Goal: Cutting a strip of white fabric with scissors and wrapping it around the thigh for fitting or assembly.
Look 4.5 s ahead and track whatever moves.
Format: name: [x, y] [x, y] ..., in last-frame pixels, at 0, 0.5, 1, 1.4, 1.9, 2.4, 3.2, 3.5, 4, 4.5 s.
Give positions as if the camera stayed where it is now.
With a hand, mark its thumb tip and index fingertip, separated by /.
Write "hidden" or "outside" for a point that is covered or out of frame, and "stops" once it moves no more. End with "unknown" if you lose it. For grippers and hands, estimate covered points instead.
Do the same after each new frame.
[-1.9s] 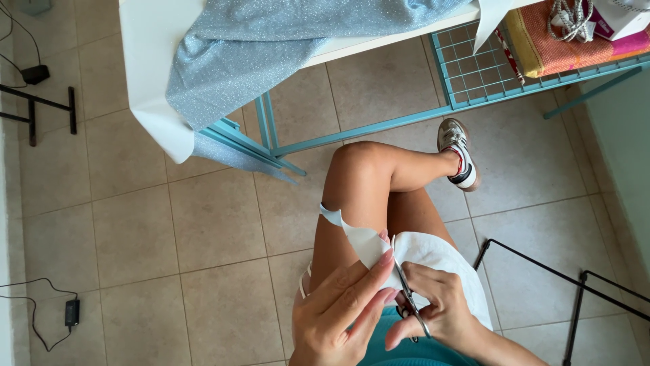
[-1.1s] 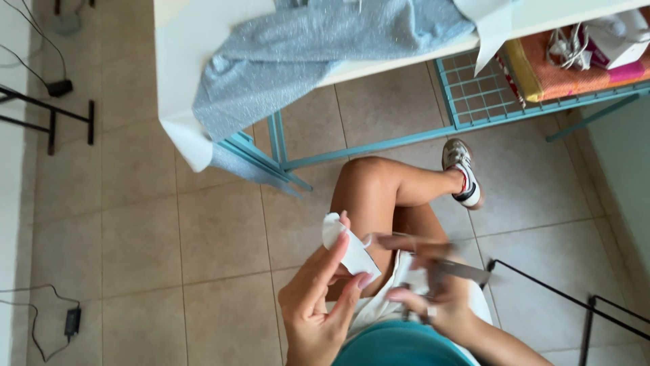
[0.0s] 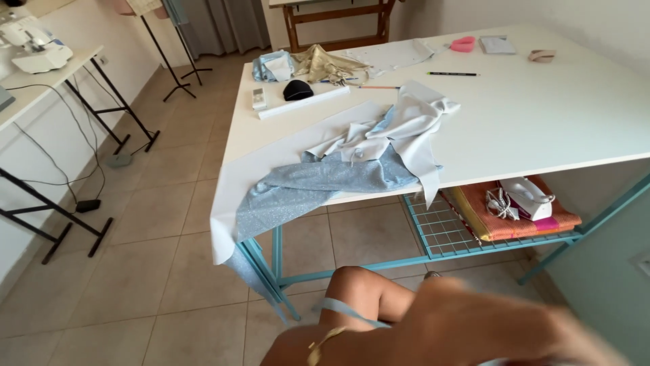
metal scissors: hidden hidden [407, 277] [398, 334] [408, 355] [408, 346] [403, 333] [390, 329] [399, 320] [469, 307]
white fabric strip: [355, 313] [437, 295] [365, 310] [348, 321] [347, 326] [348, 326] [334, 333] [337, 334] [340, 329] [336, 327]
left hand: outside/[601, 125] [357, 249]/[374, 258] [347, 343]/[354, 353] [338, 310]/[354, 303] [355, 327]/[340, 291] [361, 336]/[353, 301] [362, 361]/[336, 296] [363, 357]/[339, 295] [367, 356]/[343, 295] [362, 351]/[335, 295]
right hand: [489, 357]/[463, 362] [408, 308]/[361, 294] [375, 294]/[386, 291] [368, 352]/[383, 349] outside [375, 349]/[383, 354] [373, 350]/[392, 340] [361, 351]/[389, 341] [391, 342]/[397, 340] [443, 305]/[458, 304]

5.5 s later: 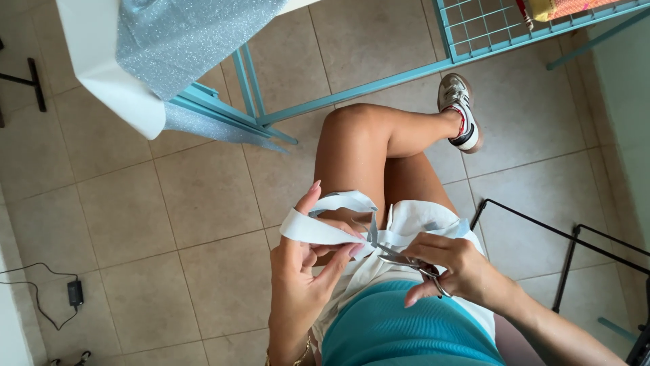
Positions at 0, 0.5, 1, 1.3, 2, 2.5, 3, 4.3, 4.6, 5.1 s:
metal scissors: [409, 263] [404, 263] [396, 256] [394, 257] [399, 259] [397, 259] [397, 260] [395, 263] stops
white fabric strip: [317, 231] [314, 236] [314, 244] [312, 245] [312, 249] [315, 252] [316, 254] [321, 261] stops
left hand: [359, 248]/[318, 187] [362, 254]/[310, 188] [364, 260]/[314, 200] [357, 261]/[313, 202] [364, 265]/[315, 203] [363, 268]/[323, 208] [364, 266]/[325, 209] [359, 271]/[334, 229] [365, 270]/[334, 232] [362, 271]/[341, 235]
right hand: [408, 306]/[403, 260] [400, 305]/[392, 257] [387, 295]/[383, 249] [384, 296]/[386, 251] [391, 291]/[397, 251] [389, 296]/[393, 252] [391, 297]/[396, 252] [384, 297]/[390, 251] [385, 293]/[395, 251] [382, 301]/[389, 254]

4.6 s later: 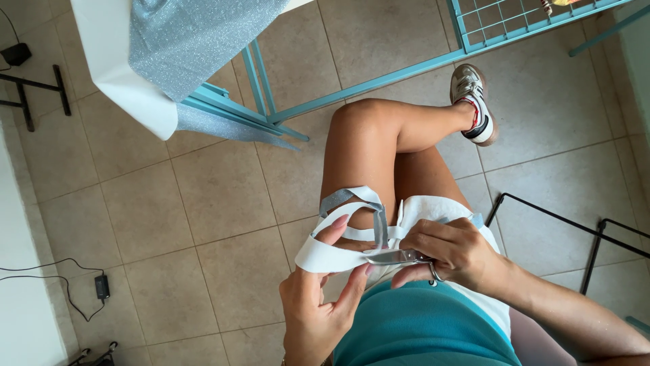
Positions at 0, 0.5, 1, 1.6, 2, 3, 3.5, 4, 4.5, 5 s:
metal scissors: [404, 257] [400, 260] [403, 261] [399, 262] [397, 264] [397, 266] stops
white fabric strip: [327, 258] [330, 261] [330, 262] [331, 263] [332, 264] [335, 268] [339, 269] [339, 271] stops
left hand: [371, 267]/[339, 229] [369, 268]/[347, 232] [370, 270]/[348, 232] [375, 271]/[352, 231] [368, 272]/[354, 233] [384, 277]/[366, 237] [392, 277]/[369, 236] [393, 279]/[369, 239] [392, 280]/[364, 238] [391, 282]/[369, 239]
right hand: [394, 290]/[403, 248] [390, 298]/[397, 251] [395, 301]/[399, 251] [391, 299]/[399, 251] [392, 305]/[395, 253] [389, 305]/[395, 255] [389, 306]/[394, 254] [389, 295]/[394, 255] [392, 289]/[390, 251] [393, 289]/[387, 254]

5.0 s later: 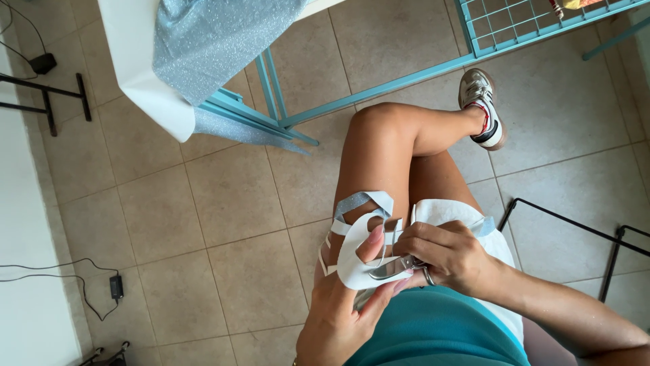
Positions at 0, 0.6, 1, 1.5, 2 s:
metal scissors: [402, 265] [403, 265] [402, 266] [454, 184] [385, 209]
white fabric strip: [350, 268] [352, 270] [355, 271] [328, 257] [335, 252]
left hand: [399, 278]/[379, 234] [405, 283]/[378, 234] [403, 279]/[382, 235] [355, 274]/[320, 224] [353, 266]/[322, 219]
right hand: [401, 285]/[396, 251] [403, 287]/[400, 256] [399, 292]/[400, 255] [432, 200]/[439, 183] [373, 217]/[379, 212]

